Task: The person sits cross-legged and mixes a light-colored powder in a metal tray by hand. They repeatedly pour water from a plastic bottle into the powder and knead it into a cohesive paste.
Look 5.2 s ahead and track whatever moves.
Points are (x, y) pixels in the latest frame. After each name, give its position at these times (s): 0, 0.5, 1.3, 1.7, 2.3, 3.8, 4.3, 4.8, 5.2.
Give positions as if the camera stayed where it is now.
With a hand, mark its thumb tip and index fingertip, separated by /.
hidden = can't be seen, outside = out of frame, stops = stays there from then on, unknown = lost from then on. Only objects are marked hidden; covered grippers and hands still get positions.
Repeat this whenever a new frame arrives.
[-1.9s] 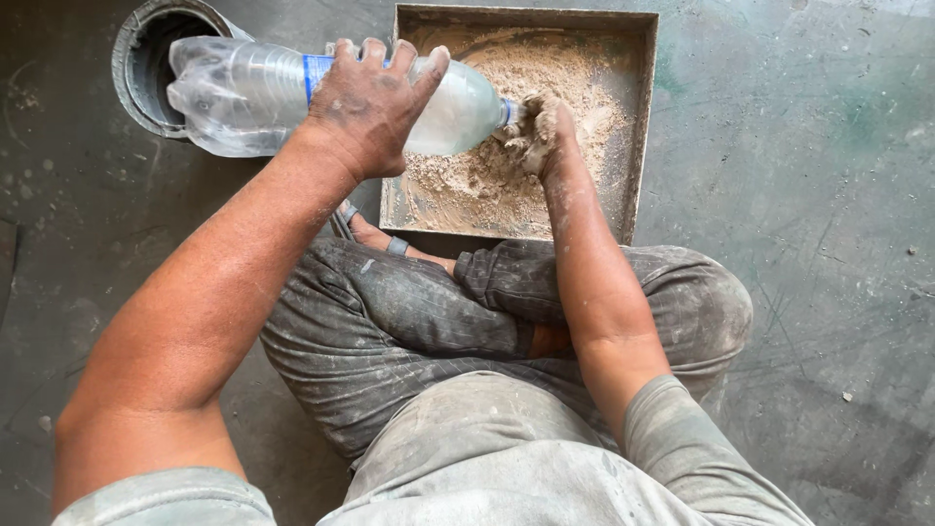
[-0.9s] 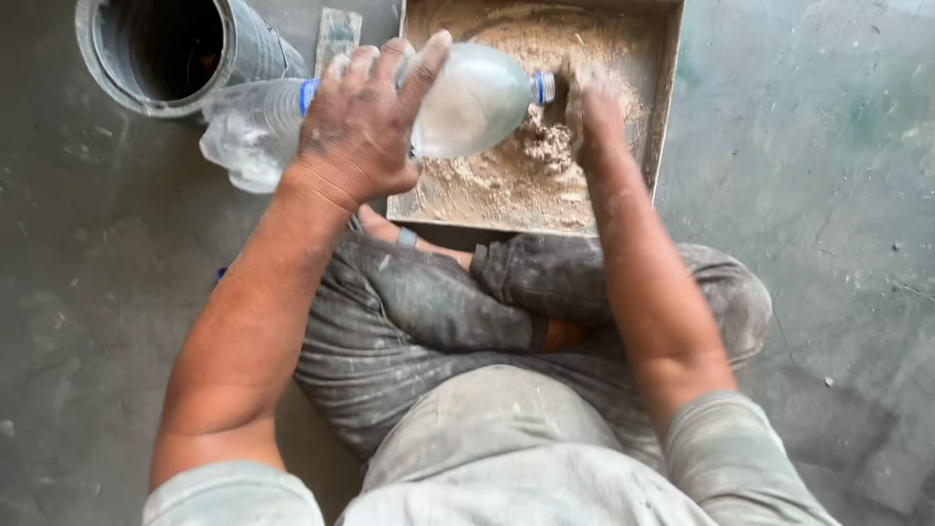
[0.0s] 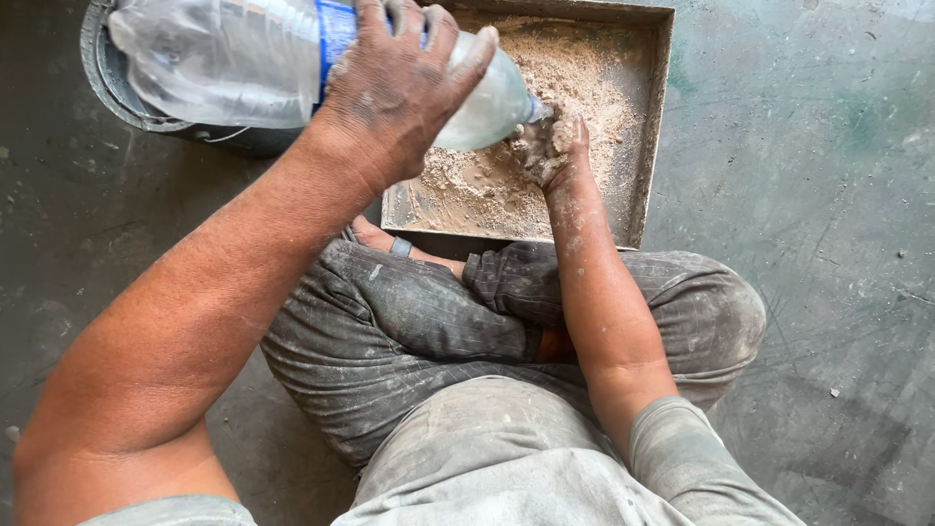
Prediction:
clear plastic water bottle with blue label: (333, 70) (385, 112) (369, 93) (377, 98) (372, 109) (359, 93) (310, 77) (309, 81) (318, 74)
beige powder paste lump: (519, 146) (530, 155) (541, 141) (550, 149) (539, 146) (513, 132) (513, 152) (553, 144) (545, 142)
left hand: (407, 130)/(485, 24) (417, 169)/(381, 36) (396, 155)/(330, 27) (402, 162)/(360, 31) (392, 171)/(362, 39) (391, 154)/(319, 11) (358, 164)/(236, 19) (353, 157)/(230, 11) (360, 146)/(249, 3)
right hand: (578, 95)/(544, 97) (521, 84)/(520, 66) (448, 134)/(440, 111) (545, 234)/(502, 229) (543, 167)/(536, 127) (550, 149)/(553, 132) (562, 53)/(589, 45) (454, 82)/(458, 52) (434, 35)/(431, 40)

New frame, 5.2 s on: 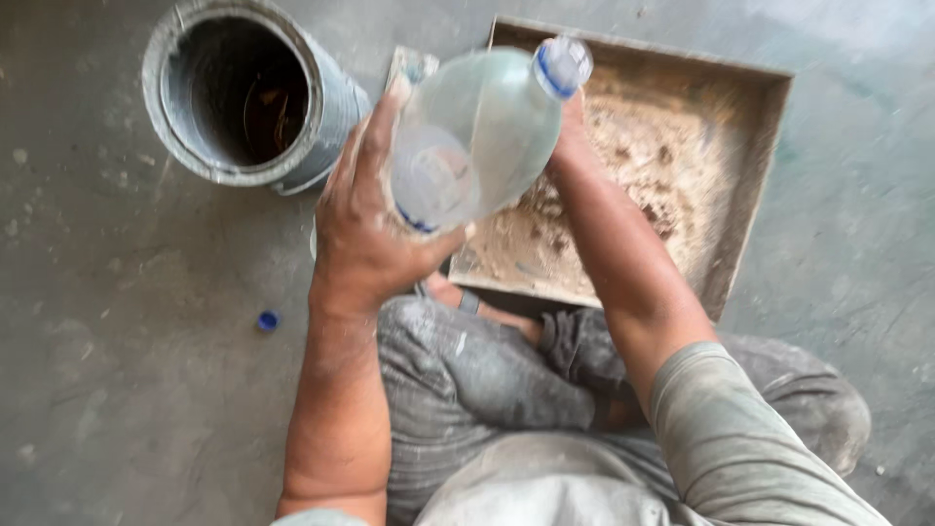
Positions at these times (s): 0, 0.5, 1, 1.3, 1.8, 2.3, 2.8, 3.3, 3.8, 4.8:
clear plastic water bottle with blue label: (446, 153) (463, 165) (480, 176) (480, 181) (491, 195) (482, 190) (474, 187) (473, 180) (461, 167) (483, 189)
beige powder paste lump: (628, 197) (610, 184) (610, 185) (598, 185) (613, 175) (601, 193) (602, 217) (601, 213) (611, 193) (620, 188)
left hand: (471, 223)/(391, 80) (485, 236)/(418, 102) (486, 246)/(451, 106) (488, 253)/(455, 111) (497, 260)/(481, 120) (492, 256)/(470, 110) (482, 249)/(462, 111) (485, 241)/(470, 100) (477, 223)/(460, 89) (490, 252)/(485, 113)
right hand: (523, 69)/(516, 71) (586, 245)/(568, 228) (496, 225)/(474, 199) (614, 96)/(617, 81) (572, 256)/(553, 225) (615, 238)/(602, 176) (584, 162)/(590, 118) (584, 166)/(582, 154) (656, 132)/(662, 139) (689, 183)/(702, 170)

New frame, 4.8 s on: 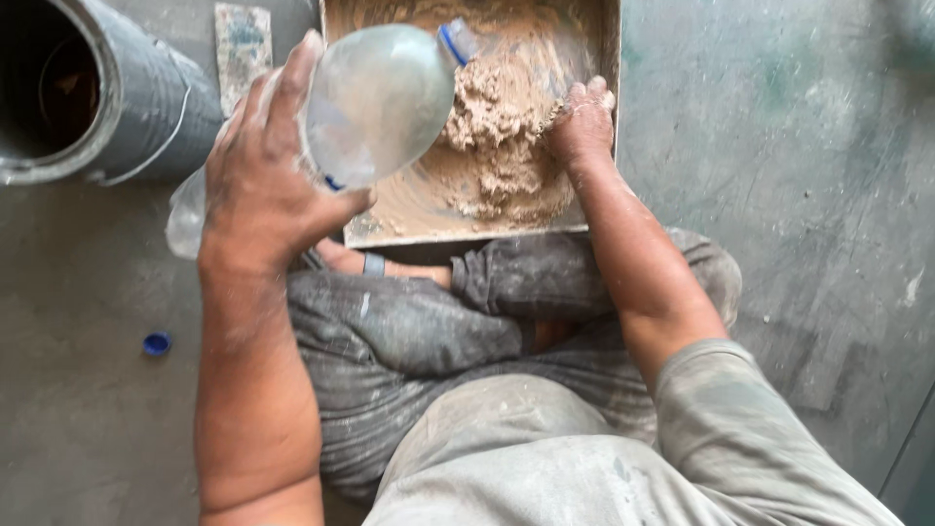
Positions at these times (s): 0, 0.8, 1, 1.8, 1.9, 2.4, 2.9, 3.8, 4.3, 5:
clear plastic water bottle with blue label: (333, 129) (328, 125) (324, 125) (326, 127) (329, 133) (329, 132) (328, 126) (320, 142) (297, 131) (302, 95)
beige powder paste lump: (500, 124) (480, 120) (486, 118) (469, 128) (473, 126) (478, 135) (492, 121) (481, 102) (497, 104) (499, 120)
left hand: (365, 198)/(305, 39) (362, 186)/(304, 34) (355, 185)/(301, 36) (348, 191)/(303, 45) (353, 192)/(310, 48) (355, 197)/(310, 55) (353, 187)/(310, 38) (356, 195)/(317, 48) (334, 172)/(360, 26) (384, 149)/(446, 6)
right hand: (559, 106)/(568, 91) (500, 125)/(493, 129) (519, 100)/(525, 95) (480, 126)/(498, 126) (477, 128)/(506, 119) (532, 196)/(505, 179) (465, 222)/(437, 218) (508, 80)/(506, 76) (581, 68)/(538, 58) (528, 49)/(498, 52)

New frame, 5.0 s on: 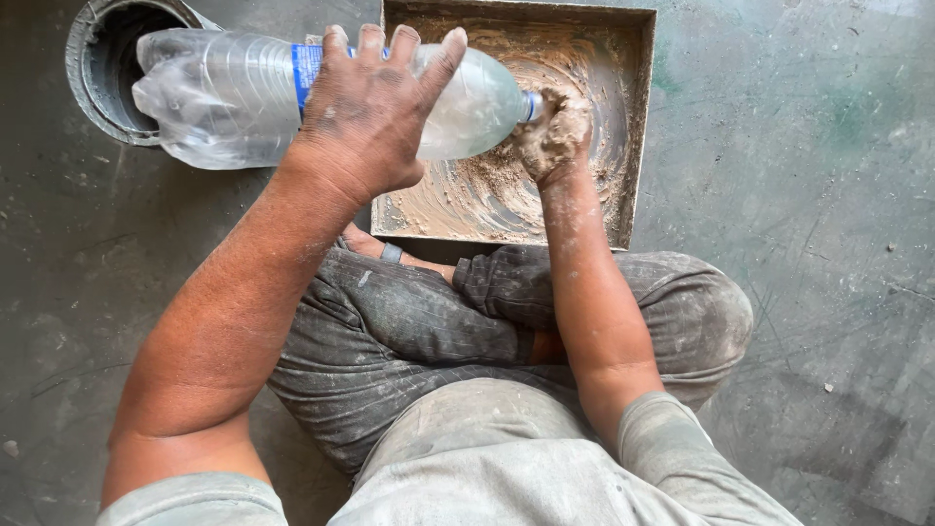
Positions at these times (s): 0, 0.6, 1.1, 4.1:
clear plastic water bottle with blue label: (333, 99) (121, 197) (136, 251) (124, 247)
beige powder paste lump: (533, 143) (507, 118) (504, 131) (535, 136)
left hand: (402, 152)/(454, 31) (146, 239)/(97, 198) (119, 260)/(107, 261) unknown
right hand: (564, 79)/(536, 82) (536, 97)/(532, 105) (475, 128)/(472, 107) (580, 213)/(593, 212)

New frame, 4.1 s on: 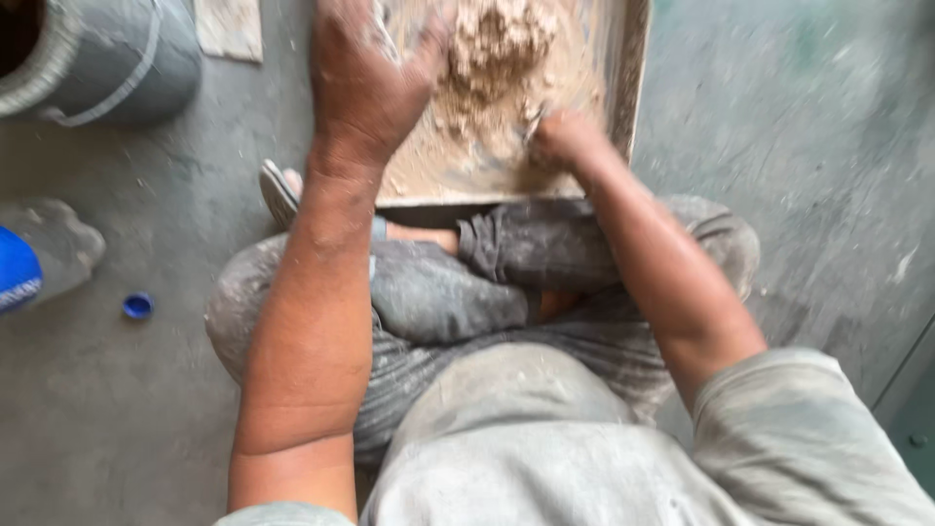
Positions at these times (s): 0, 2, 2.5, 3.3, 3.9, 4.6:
beige powder paste lump: (494, 56) (510, 54) (496, 38) (458, 19) (488, 46) (504, 43)
right hand: (548, 145)/(559, 143) (531, 138)/(509, 140) (424, 49)/(415, 14) outside (521, 70)/(523, 44) outside

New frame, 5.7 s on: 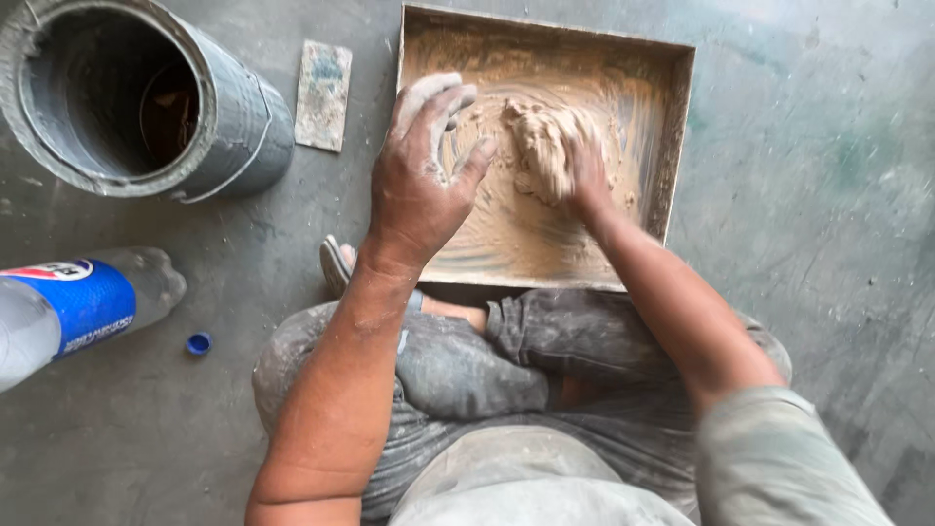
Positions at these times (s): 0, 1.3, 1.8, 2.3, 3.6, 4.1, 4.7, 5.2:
beige powder paste lump: (541, 143) (533, 135) (525, 138) (522, 135) (507, 124) (535, 140) (541, 129) (548, 139)
left hand: (492, 146)/(467, 93) (482, 126)/(452, 72) (472, 135)/(443, 86) (497, 158)/(479, 106) (480, 128)/(451, 77) (486, 125)/(455, 73) (480, 119)/(446, 67) (495, 145)/(474, 97)
right hand: (518, 161)/(534, 118) (561, 96)/(573, 96) (539, 192)/(522, 187) (475, 176)/(452, 151) (491, 161)/(488, 135) (585, 123)/(583, 120) (484, 109)/(490, 93) (572, 151)/(567, 140)

